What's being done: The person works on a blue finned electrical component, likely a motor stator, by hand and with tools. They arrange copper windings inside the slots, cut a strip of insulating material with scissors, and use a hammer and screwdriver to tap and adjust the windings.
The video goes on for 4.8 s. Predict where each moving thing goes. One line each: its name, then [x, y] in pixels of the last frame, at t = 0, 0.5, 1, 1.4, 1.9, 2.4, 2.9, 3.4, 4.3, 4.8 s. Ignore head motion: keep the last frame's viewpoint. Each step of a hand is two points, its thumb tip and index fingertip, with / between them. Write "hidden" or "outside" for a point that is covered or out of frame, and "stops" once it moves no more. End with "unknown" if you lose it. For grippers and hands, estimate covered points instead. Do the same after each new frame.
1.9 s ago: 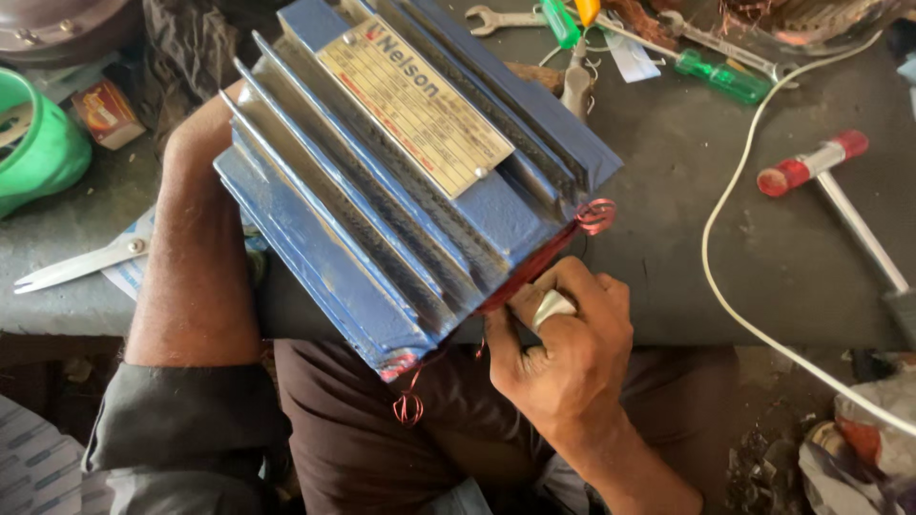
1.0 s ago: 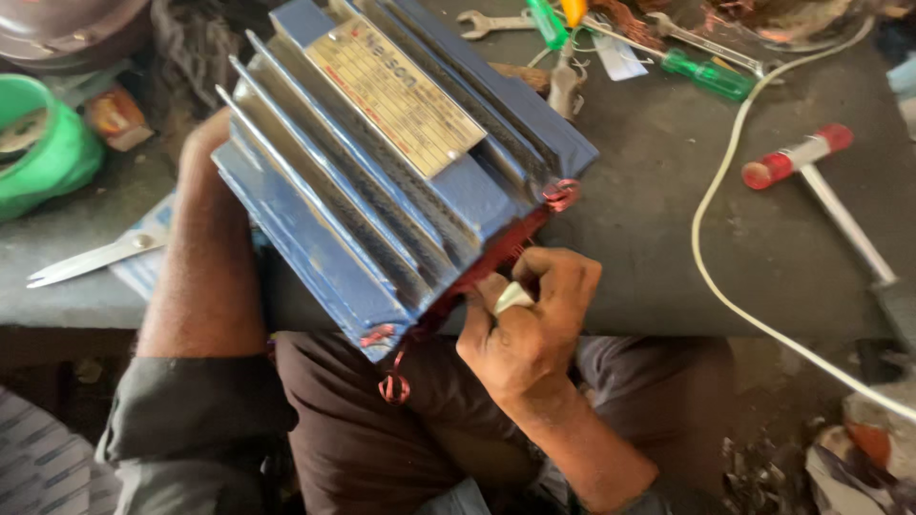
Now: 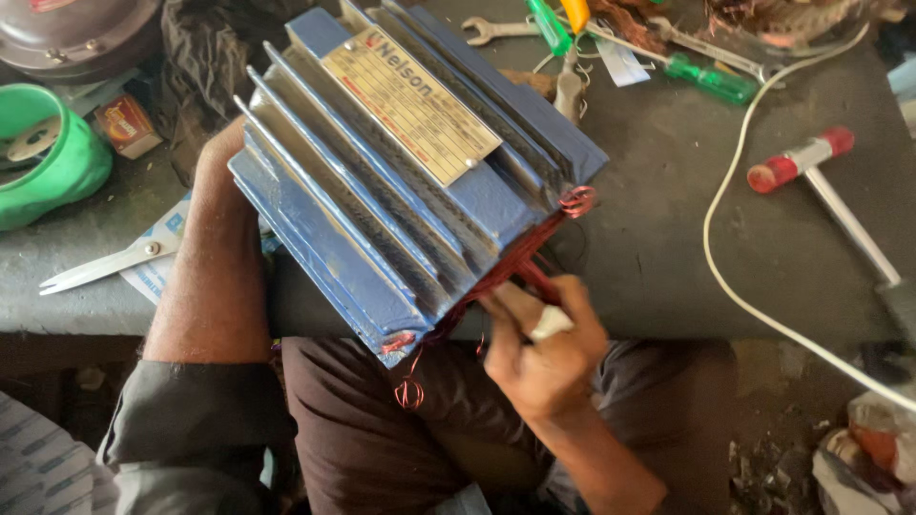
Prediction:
blue finned motor stator with copper windings: [417, 177] [400, 185] [393, 182] [382, 188] [370, 181] [376, 176] [424, 161] [399, 165] [399, 178] [382, 175]
left hand: [278, 111]/[293, 80] [255, 119]/[272, 107] [232, 122]/[247, 104] [223, 118]/[237, 104] [208, 122]/[219, 110] [227, 104]/[241, 100] [316, 66]/[339, 71] [258, 75]/[278, 71] [225, 134]/[286, 145] [266, 6]/[320, 27]
right hand: [490, 286]/[494, 271] [496, 293]/[494, 278] [490, 289]/[496, 279] [498, 288]/[508, 279] [503, 295]/[501, 279] [496, 302]/[491, 276] [501, 308]/[485, 286] [498, 319]/[499, 295] [586, 201]/[593, 146] [507, 319]/[552, 237]

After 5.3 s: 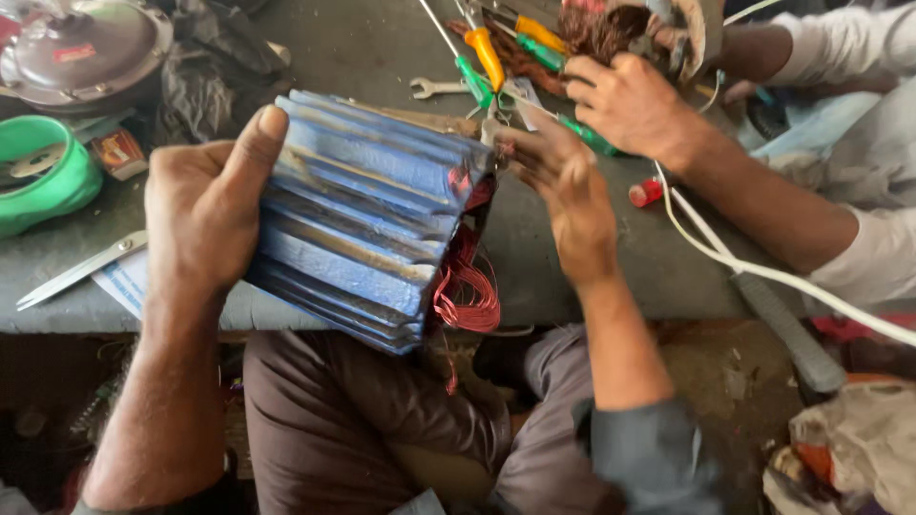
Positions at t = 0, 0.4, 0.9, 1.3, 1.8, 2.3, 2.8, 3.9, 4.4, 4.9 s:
blue finned motor stator with copper windings: [365, 222] [359, 189] [411, 176] [416, 168] [398, 172] [386, 180] [399, 167] [414, 164] stops
left hand: [273, 122]/[282, 175] [306, 55]/[290, 110] [442, 58]/[401, 61] [434, 46]/[401, 50] [350, 31]/[349, 50] [294, 126]/[305, 125] [329, 99]/[344, 100] [358, 114]/[365, 111] [354, 126]/[360, 123] [350, 113]/[363, 112]
right hand: [571, 157]/[517, 121] [487, 183]/[469, 153] [531, 202]/[535, 167] [464, 295]/[460, 247] [456, 283]/[443, 267] [449, 298]/[442, 263] [446, 307]/[454, 260] [440, 299]/[437, 263] [451, 295]/[445, 262] [453, 292]/[444, 267]

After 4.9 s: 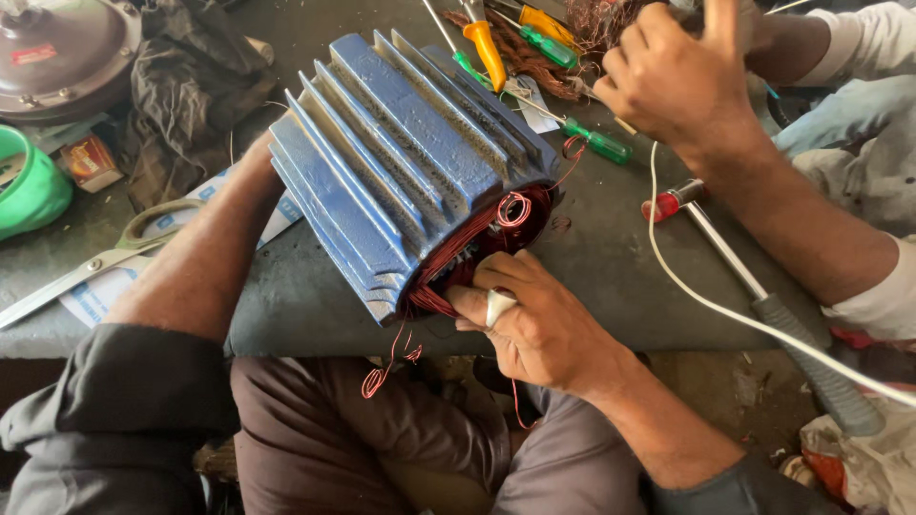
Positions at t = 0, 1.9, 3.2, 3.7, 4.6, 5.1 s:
blue finned motor stator with copper windings: [412, 175] [451, 176] [414, 179] [413, 181] stops
left hand: [346, 111]/[359, 109] [394, 104]/[408, 107] [331, 86]/[357, 79] [355, 87]/[381, 82] [342, 85]/[366, 78] [357, 96]/[382, 88]
right hand: [462, 324]/[453, 299] [489, 255]/[497, 242] [487, 301]/[498, 230] [470, 326]/[479, 214] [467, 312]/[483, 224] [487, 287]/[479, 254]

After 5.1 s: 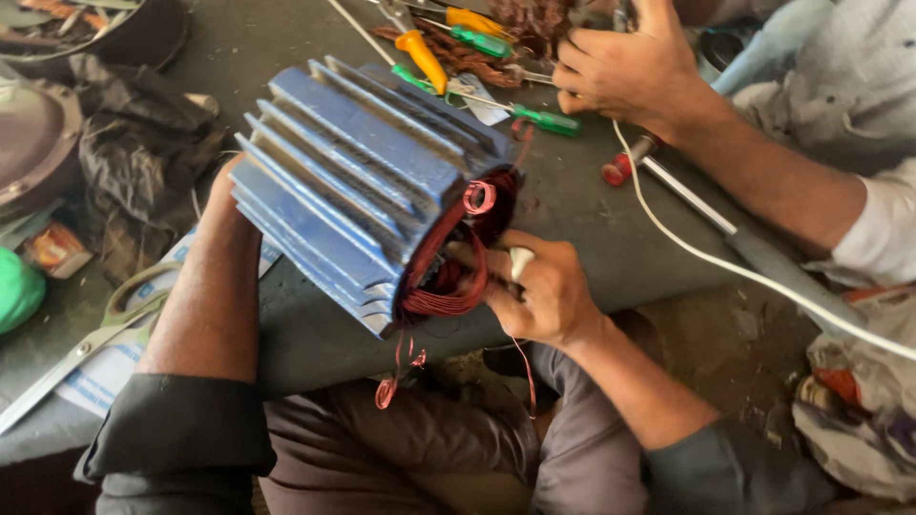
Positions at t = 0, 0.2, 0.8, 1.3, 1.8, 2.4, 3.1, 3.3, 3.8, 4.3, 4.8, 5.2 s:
left hand: [308, 119]/[331, 107] [307, 130]/[329, 118] [317, 166]/[325, 157] [306, 161]/[322, 158] [287, 148]/[306, 141] [320, 132]/[337, 129] [318, 141]/[333, 139] [319, 141]/[332, 139] [301, 155]/[312, 153] [290, 161]/[300, 156] [280, 141]/[295, 134] [310, 137]/[324, 130]
right hand: [474, 281]/[460, 250] [471, 273]/[464, 251] [464, 277]/[467, 261] [468, 264]/[471, 256] [472, 265]/[477, 257] [472, 274]/[475, 253] [475, 290]/[482, 258] [476, 283]/[485, 257] [469, 282]/[482, 260] [473, 294]/[487, 273] [492, 299]/[478, 221] [481, 310]/[462, 222]

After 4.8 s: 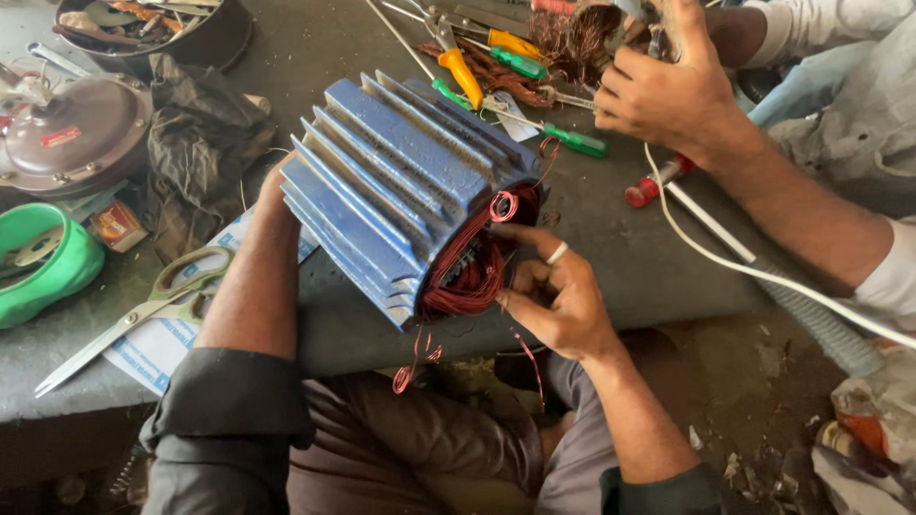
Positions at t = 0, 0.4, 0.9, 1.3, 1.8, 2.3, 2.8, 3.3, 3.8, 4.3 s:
blue finned motor stator with copper windings: [409, 196] [419, 197] [418, 200] [414, 198] [419, 200] [419, 202] [412, 197] [412, 208] [420, 212] [427, 214]
left hand: [326, 146]/[340, 140] [353, 144]/[366, 138] [356, 145]/[370, 139] [347, 145]/[360, 139] [340, 154]/[353, 147] [340, 160]/[352, 154] [333, 148]/[348, 141] [318, 152]/[331, 150] [334, 158]/[347, 155] [387, 159]/[400, 160]
right hand: [502, 300]/[496, 227] [492, 310]/[482, 228] [481, 332]/[468, 221] [488, 325]/[486, 228] [485, 278]/[495, 265] [481, 265]/[489, 254] [487, 267]/[504, 274] [480, 293]/[511, 290] [487, 303]/[510, 278] [486, 302]/[510, 284]

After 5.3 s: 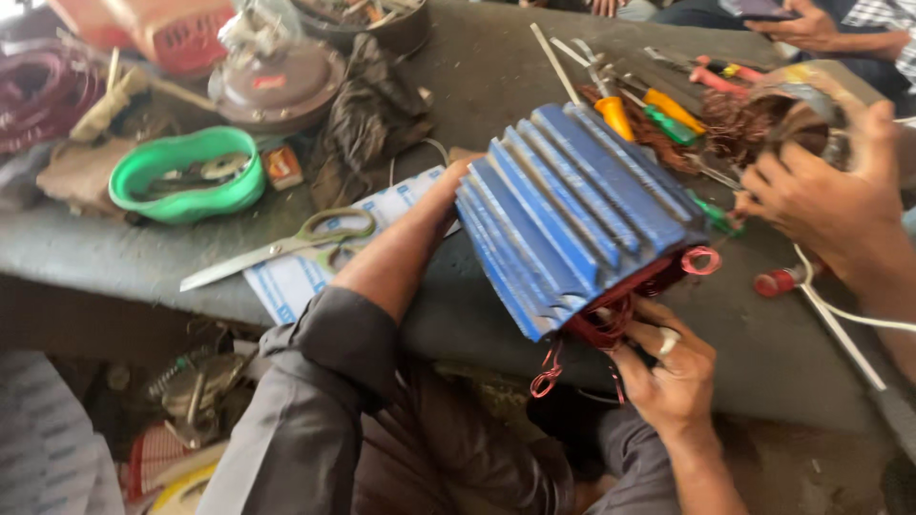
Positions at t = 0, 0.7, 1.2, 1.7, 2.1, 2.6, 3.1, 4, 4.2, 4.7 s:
blue finned motor stator with copper windings: [580, 223] [569, 234] [563, 239] [565, 247] [527, 233] [528, 230] [526, 229] [565, 237] [551, 230] [561, 236]
left hand: [501, 159]/[514, 164] [497, 170]/[511, 171] [494, 175]/[509, 178] [483, 178]/[494, 181] [451, 164]/[466, 166] [457, 159]/[470, 155] [462, 155]/[472, 154] unknown
right hand: [611, 338]/[616, 316] [610, 345]/[613, 327] [597, 343]/[608, 323] [582, 353]/[603, 331] [591, 356]/[604, 334] [634, 351]/[626, 308] [611, 354]/[594, 304] [621, 355]/[629, 269] [612, 354]/[613, 274] [605, 366]/[621, 270]

